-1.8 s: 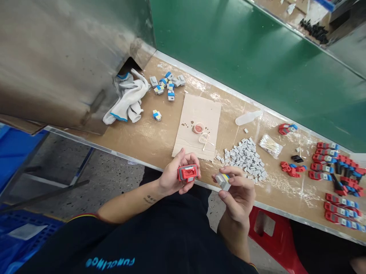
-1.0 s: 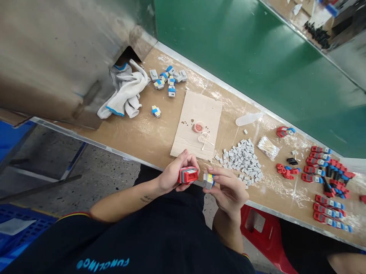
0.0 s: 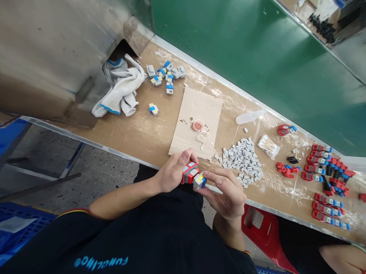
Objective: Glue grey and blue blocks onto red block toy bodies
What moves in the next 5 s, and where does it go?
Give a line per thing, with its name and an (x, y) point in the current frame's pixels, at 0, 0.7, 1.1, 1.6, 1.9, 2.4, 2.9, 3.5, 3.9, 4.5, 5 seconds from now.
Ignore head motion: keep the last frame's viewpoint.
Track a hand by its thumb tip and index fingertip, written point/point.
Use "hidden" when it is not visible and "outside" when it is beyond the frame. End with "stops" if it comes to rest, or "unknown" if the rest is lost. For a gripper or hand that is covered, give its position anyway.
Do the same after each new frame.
red block toy body: (190, 172) (193, 167) (191, 174) (188, 180) (190, 181) (204, 184) (206, 184) (215, 185) (214, 187) stops
grey, blue and yellow block: (199, 181) (197, 175) (195, 185) (191, 190) (194, 193) (204, 197) (207, 196) (213, 199) (213, 201) stops
left hand: (190, 148)/(195, 169) (211, 188)/(206, 150) (202, 192)/(204, 158) (199, 197)/(198, 177) (198, 208)/(205, 175) (205, 217)/(208, 177) (212, 215)/(213, 180) (226, 224)/(214, 179) (215, 218)/(219, 180) (215, 220)/(218, 182) (213, 221)/(216, 181)
right hand: (197, 187)/(217, 180) (202, 184)/(202, 183) (226, 230)/(225, 211) outside/(209, 256) (226, 211)/(225, 205) (231, 186)/(205, 181) (239, 196)/(206, 181) (239, 187)/(217, 182) (248, 191)/(216, 186) (241, 184)/(217, 188) (246, 188)/(216, 188)

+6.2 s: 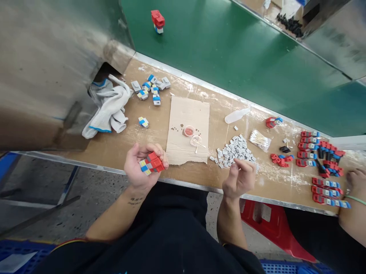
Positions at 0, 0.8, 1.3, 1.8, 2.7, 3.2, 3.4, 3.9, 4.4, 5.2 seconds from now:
red block toy body: (155, 161) (162, 155) (161, 154) (161, 153) (161, 154) (161, 154) (161, 154) (172, 166) (189, 179) (187, 172)
grey, blue and yellow block: (145, 167) (153, 159) (153, 159) (153, 159) (153, 158) (153, 158) (153, 158) (163, 171) (180, 182) (176, 177)
clear bag of cotton swabs: (260, 140) (260, 140) (257, 138) (254, 136) (248, 133) stops
cotton swab: hidden hidden hidden hidden hidden hidden hidden hidden (194, 190) (185, 189)
left hand: (138, 139)/(158, 156) (150, 136)/(161, 150) (150, 139)/(161, 150) (150, 138)/(160, 149) (150, 137)/(160, 148) (150, 137)/(160, 148) (150, 136)/(160, 147) (163, 144)/(173, 161) (185, 154)/(194, 175) (176, 150)/(189, 166)
right hand: (231, 164)/(230, 159) (265, 161)/(261, 159) (263, 142)/(262, 144) unknown

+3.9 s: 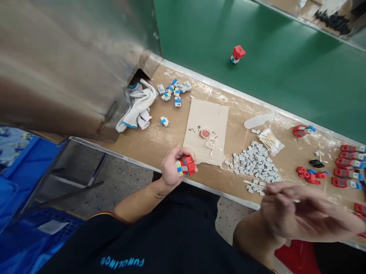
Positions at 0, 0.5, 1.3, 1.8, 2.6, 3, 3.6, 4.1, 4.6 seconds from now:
red block toy body: (188, 164) (204, 180) (202, 172) (201, 173) (200, 172) (200, 168) (195, 166) (192, 167) (188, 167)
grey, blue and yellow block: (180, 168) (195, 181) (192, 175) (192, 176) (190, 175) (191, 175) (189, 176) (187, 177) (185, 178)
cotton swab: hidden (210, 189) (200, 188) (201, 190) (199, 187) (199, 183) (208, 187) (203, 188) (267, 175)
left hand: (182, 143)/(190, 160) (202, 154)/(209, 176) (193, 150)/(205, 167) (194, 148)/(205, 171) (191, 146)/(204, 171) (189, 142)/(201, 164) (178, 145)/(192, 159) (171, 150)/(188, 161) (159, 157)/(186, 161)
right hand: (281, 191)/(333, 209) (218, 192)/(221, 197) (203, 202)/(199, 204) (206, 203)/(202, 210) (204, 199)/(199, 205) (203, 196)/(196, 201) (219, 198)/(222, 196) (212, 197)/(209, 195) (268, 184)/(281, 187)

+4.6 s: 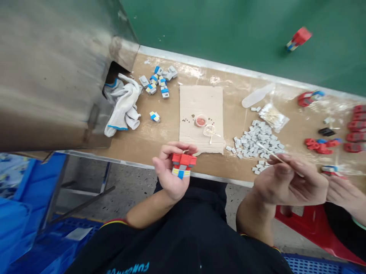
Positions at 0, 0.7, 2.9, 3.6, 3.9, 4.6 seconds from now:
red block toy body: (184, 161) (187, 149) (206, 175) (231, 179) (226, 177) (243, 182)
grey, blue and yellow block: (181, 173) (186, 161) (208, 188) (232, 194) (225, 190) (241, 196)
cotton swab: (273, 155) (237, 126) stops
assembled red, grey and blue block toy: (332, 170) (332, 170) (332, 170) (332, 170) (332, 170) (307, 182)
left hand: (147, 156)/(181, 154) (169, 149)/(183, 145) (219, 191)/(212, 168) (232, 209)/(233, 167) (225, 203)/(226, 169) (236, 203)/(241, 176)
right hand: (275, 163)/(291, 165) (243, 138)/(243, 129) (193, 191)/(200, 163) (237, 207)/(232, 170) (264, 191)/(269, 165) (288, 182)/(319, 172)

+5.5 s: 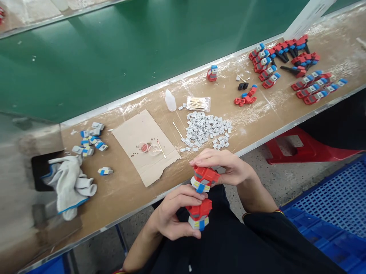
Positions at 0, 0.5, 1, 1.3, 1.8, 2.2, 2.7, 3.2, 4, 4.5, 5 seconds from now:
red block toy body: (199, 209) (200, 211) (199, 211) (199, 212) (174, 186) (173, 179) (158, 182) (158, 190) (155, 187) (144, 187) (144, 187)
grey, blue and yellow block: (199, 223) (199, 225) (198, 224) (199, 225) (171, 202) (168, 192) (152, 192) (149, 197) (147, 194) (138, 197) (139, 197)
cotton swab: (177, 129) (177, 129) (177, 129) (177, 129) (177, 129) (177, 129) (177, 129) (177, 129) (177, 129) (175, 129) (143, 204)
assembled red, grey and blue block toy: (204, 178) (204, 179) (204, 179) (206, 180) (229, 145) (235, 144) (195, 136) (195, 126) (184, 131) stops
left hand: (201, 250)/(202, 204) (203, 251)/(203, 206) (201, 250)/(200, 205) (201, 253)/(202, 206) (165, 212)/(172, 180) (156, 197)/(169, 173) (142, 179)/(161, 171) (145, 174)/(157, 182) (143, 174)/(152, 179) (127, 179)/(138, 181) (123, 182)/(136, 182)
right hand: (211, 186)/(196, 165) (209, 183)/(198, 168) (209, 185)/(197, 167) (208, 189)/(197, 167) (242, 157)/(215, 140) (251, 150)/(217, 138) (190, 144)/(197, 128) (194, 130)/(199, 117) (184, 147)/(184, 147) (177, 127)/(181, 132) (163, 199)/(147, 206)

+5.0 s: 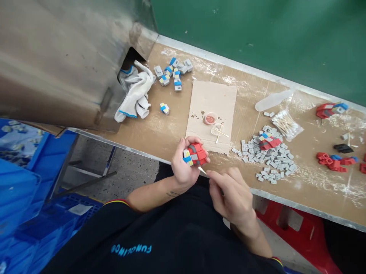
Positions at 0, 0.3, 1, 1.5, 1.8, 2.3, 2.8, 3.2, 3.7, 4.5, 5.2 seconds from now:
red block toy body: (197, 154) (197, 154) (196, 155) (194, 155) (194, 156) (192, 160) (187, 151) (190, 151) (219, 159) (233, 168) (235, 186)
grey, blue and yellow block: (188, 158) (187, 160) (187, 160) (186, 161) (186, 163) (183, 168) (176, 157) (178, 157) (211, 168) (225, 172) (231, 173)
cotton swab: (204, 171) (199, 171) (196, 168) (196, 168) (194, 169) (195, 175) (261, 170) (260, 126) (245, 127) stops
left hand: (181, 133)/(198, 144) (179, 133)/(198, 146) (178, 136)/(197, 147) (176, 136)/(195, 147) (177, 139)/(195, 148) (172, 140)/(193, 149) (166, 129)/(185, 141) (167, 128)/(189, 140) (207, 157)/(213, 147) (223, 162)/(221, 159) (230, 165)/(229, 177)
right hand: (214, 180)/(204, 175) (205, 178)/(198, 174) (200, 173)/(196, 171) (200, 174)/(195, 172) (199, 173)/(194, 173) (201, 178)/(195, 180) (260, 176)/(256, 170) (261, 133)/(257, 129) (203, 174)/(225, 151) (223, 185)/(238, 168) (268, 193)/(228, 168)

